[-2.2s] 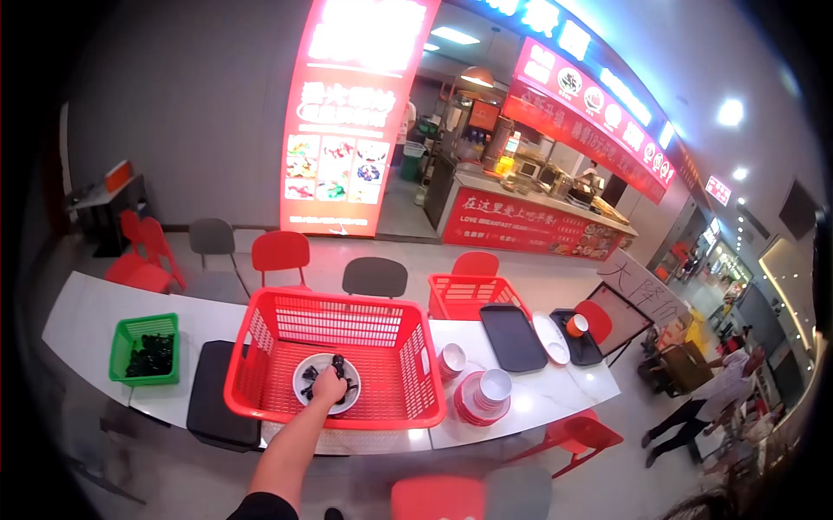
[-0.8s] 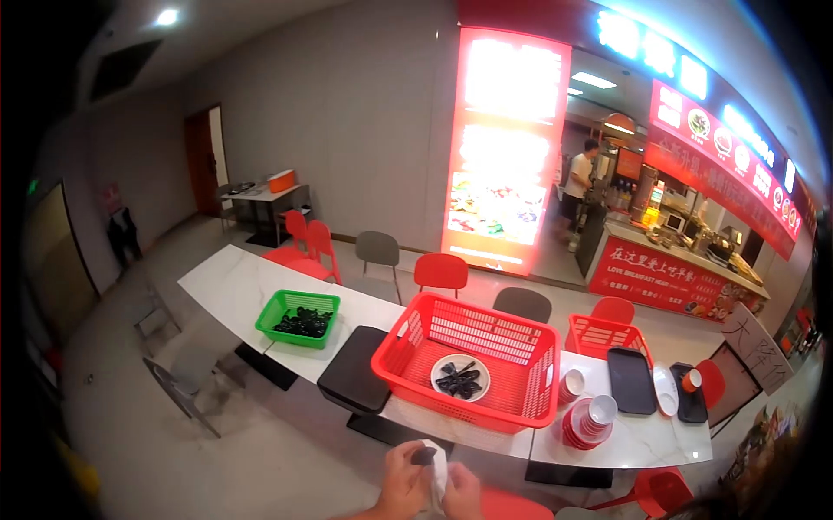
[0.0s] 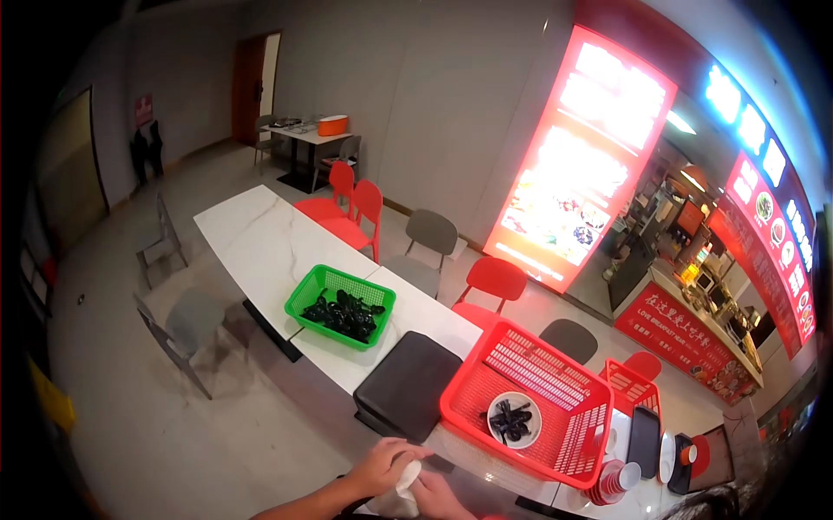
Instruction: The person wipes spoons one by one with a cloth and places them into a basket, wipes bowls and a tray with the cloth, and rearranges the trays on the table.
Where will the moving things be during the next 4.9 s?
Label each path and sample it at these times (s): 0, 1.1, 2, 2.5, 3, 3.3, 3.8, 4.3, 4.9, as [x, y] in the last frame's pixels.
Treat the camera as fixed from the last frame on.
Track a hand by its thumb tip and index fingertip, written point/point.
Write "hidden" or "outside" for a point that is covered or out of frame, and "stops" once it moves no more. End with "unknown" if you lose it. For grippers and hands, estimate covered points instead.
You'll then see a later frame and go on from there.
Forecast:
white cloth: [407, 486] [414, 273] [341, 277] [341, 276] [337, 273] [342, 276] [329, 280] [357, 247] [348, 244]
black plastic spoons: hidden [375, 270] [350, 263] [335, 258] [335, 250] [329, 247] [323, 245] [348, 215] [343, 247]
left hand: [411, 453]/[421, 451] [364, 272]/[371, 280] [334, 253]/[331, 259] [327, 251]/[318, 262] [326, 242]/[316, 254] [320, 238]/[312, 250] [314, 240]/[307, 249] [318, 221]/[322, 236] [327, 254]/[326, 260]
right hand: [404, 482]/[395, 476] [420, 276]/[418, 270] [339, 287]/[343, 279] [349, 279]/[353, 272] [350, 269]/[352, 257] [349, 273]/[356, 275] [341, 275]/[345, 273] [381, 246]/[380, 237] [375, 234]/[367, 237]

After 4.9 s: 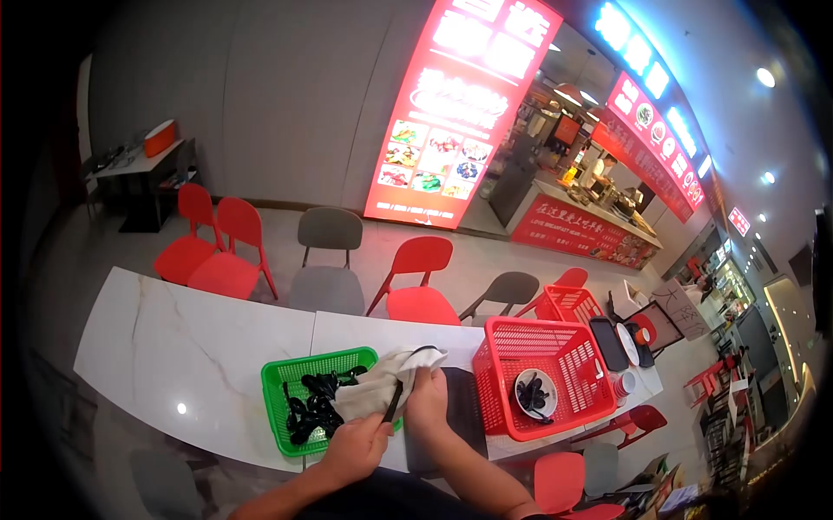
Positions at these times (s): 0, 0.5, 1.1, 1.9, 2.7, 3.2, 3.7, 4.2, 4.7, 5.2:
white cloth: [384, 386] [390, 396] [359, 440] [425, 429] [417, 400] [389, 423] [390, 424] [373, 443] [375, 442] [389, 433]
black plastic spoons: [393, 402] [400, 416] [356, 408] [380, 417] [391, 418] [392, 380] [410, 383] [362, 379] [357, 385] [356, 416]
left hand: [387, 428]/[386, 432] [396, 436]/[395, 447] [357, 403]/[355, 408] [354, 424]/[350, 431] [381, 428]/[372, 438] [374, 418]/[372, 414] [374, 416]/[369, 408] [374, 387]/[397, 394] [378, 394]/[388, 386] [368, 417]/[368, 402]
right hand: [421, 357]/[400, 359] [414, 368]/[401, 368] [364, 421]/[359, 420] [427, 411]/[417, 409] [424, 385]/[410, 387] [392, 408]/[380, 406] [388, 417]/[384, 410] [374, 428]/[366, 426] [378, 428]/[370, 426] [393, 426]/[392, 421]

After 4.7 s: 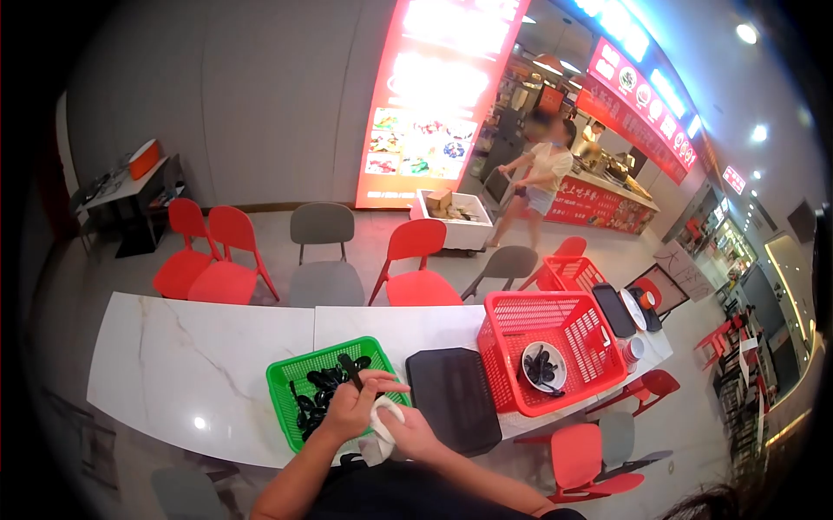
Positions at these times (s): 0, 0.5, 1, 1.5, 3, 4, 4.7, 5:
white cloth: [380, 430] [393, 420] [381, 396] [409, 388] [492, 409] [584, 402] [596, 435] [591, 452]
black plastic spoons: [353, 373] [354, 405] [401, 368] [397, 390] hidden hidden hidden hidden
left hand: [375, 381]/[385, 372] [366, 405]/[365, 390] [375, 401]/[378, 421] [391, 411]/[384, 425] [496, 413]/[501, 399] [607, 375]/[601, 370] [547, 383]/[536, 378] [538, 382]/[531, 385]
right hand: [381, 416]/[373, 415] [397, 412]/[395, 408] [411, 385]/[394, 385] [425, 372]/[416, 376] [522, 401]/[497, 406] [566, 420]/[561, 401] [589, 430]/[589, 427] [585, 446]/[583, 443]

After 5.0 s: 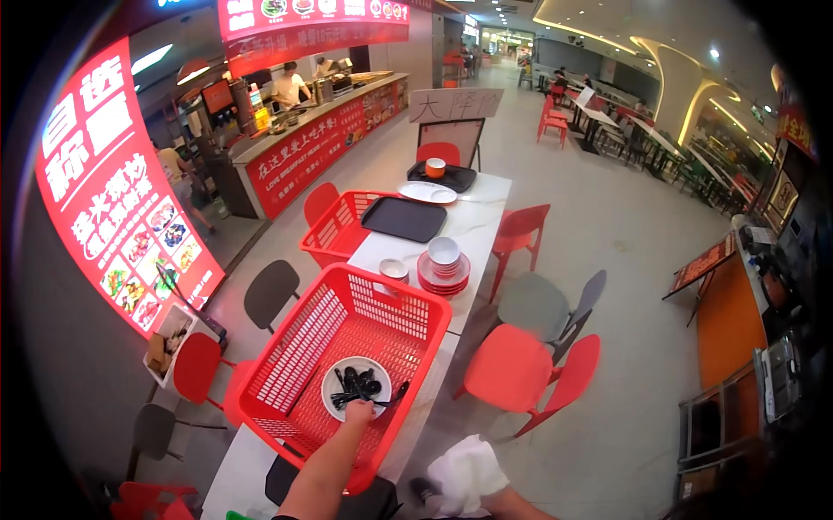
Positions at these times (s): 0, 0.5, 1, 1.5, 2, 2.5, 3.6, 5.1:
white cloth: [465, 474] [458, 482] [481, 503] [366, 508] outside outside outside outside
black plastic spoons: hidden hidden [352, 390] [347, 470] [256, 498] outside outside outside
left hand: [372, 401]/[371, 407] [373, 403]/[363, 407] [367, 401]/[365, 406] [364, 519]/[368, 509] outside outside outside outside
right hand: [446, 481]/[444, 471] [421, 481]/[418, 471] [447, 485]/[446, 475] [359, 495]/[356, 486] [266, 515]/[264, 517] outside outside outside

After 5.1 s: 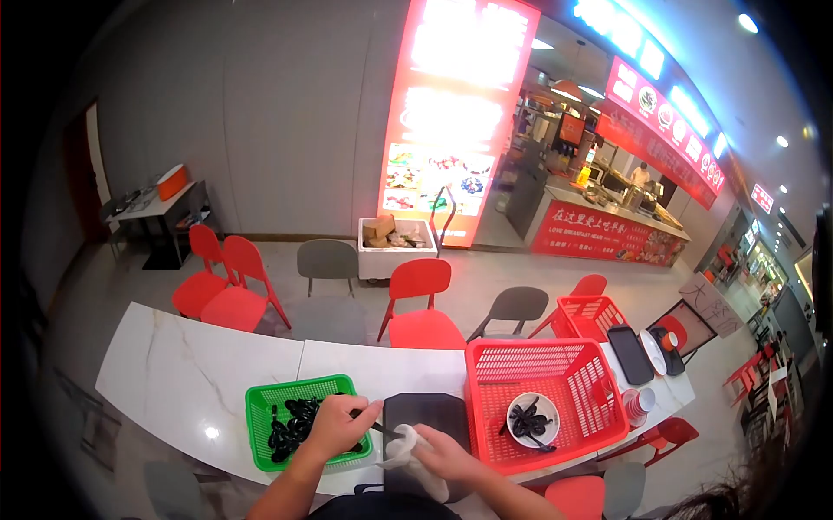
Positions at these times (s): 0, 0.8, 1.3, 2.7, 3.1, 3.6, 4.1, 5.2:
white cloth: [414, 459] [417, 458] [416, 466] [440, 428] [432, 438] [413, 450] [425, 479] [493, 429]
black plastic spoons: [377, 426] [366, 427] [398, 436] [432, 408] [414, 414] [380, 407] [348, 400] [377, 423]
left hand: [380, 408]/[360, 422] [389, 422]/[372, 436] [384, 406]/[378, 428] [425, 457]/[420, 475] [406, 423]/[403, 426] [398, 422]/[393, 424] [326, 372]/[328, 385] [356, 435]/[356, 442]
right hand: [411, 447]/[402, 436] [423, 448]/[417, 441] [429, 455]/[413, 433] [429, 409]/[435, 406] [406, 429]/[411, 423] [392, 434]/[392, 430] [404, 478]/[409, 478] [525, 409]/[513, 407]

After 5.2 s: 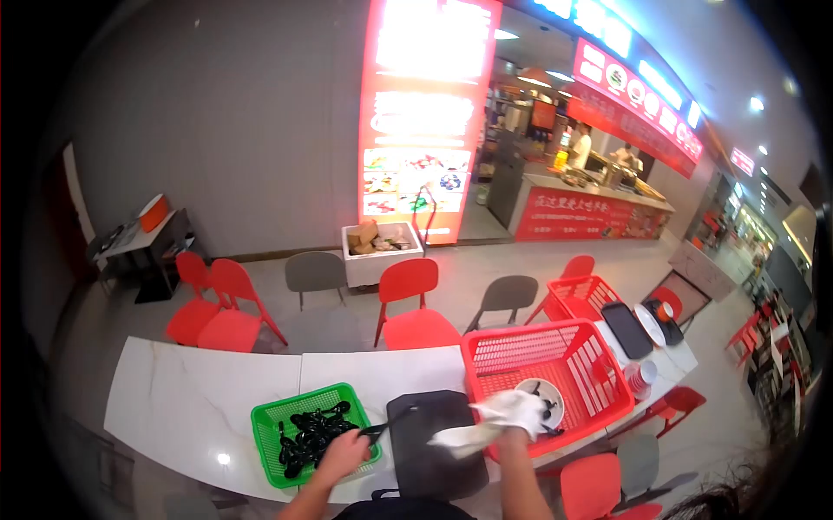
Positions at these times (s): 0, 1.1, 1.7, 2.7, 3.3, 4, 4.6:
white cloth: [497, 419] [617, 448] [647, 515] [629, 501] [524, 466] [323, 444] hidden
black plastic spoons: hidden hidden [542, 407] [554, 392] [544, 406] [292, 403] [241, 438]
left hand: [363, 440]/[363, 447] [439, 430]/[439, 420] [536, 415]/[536, 409] [552, 399]/[548, 399] [538, 410]/[533, 432] [296, 422]/[311, 414] [253, 454]/[268, 460]
right hand: [526, 395]/[514, 395] [618, 436]/[620, 426] [633, 498]/[635, 492] [611, 482]/[611, 481] [500, 454]/[511, 441] [290, 454]/[293, 437] [237, 488]/[234, 477]

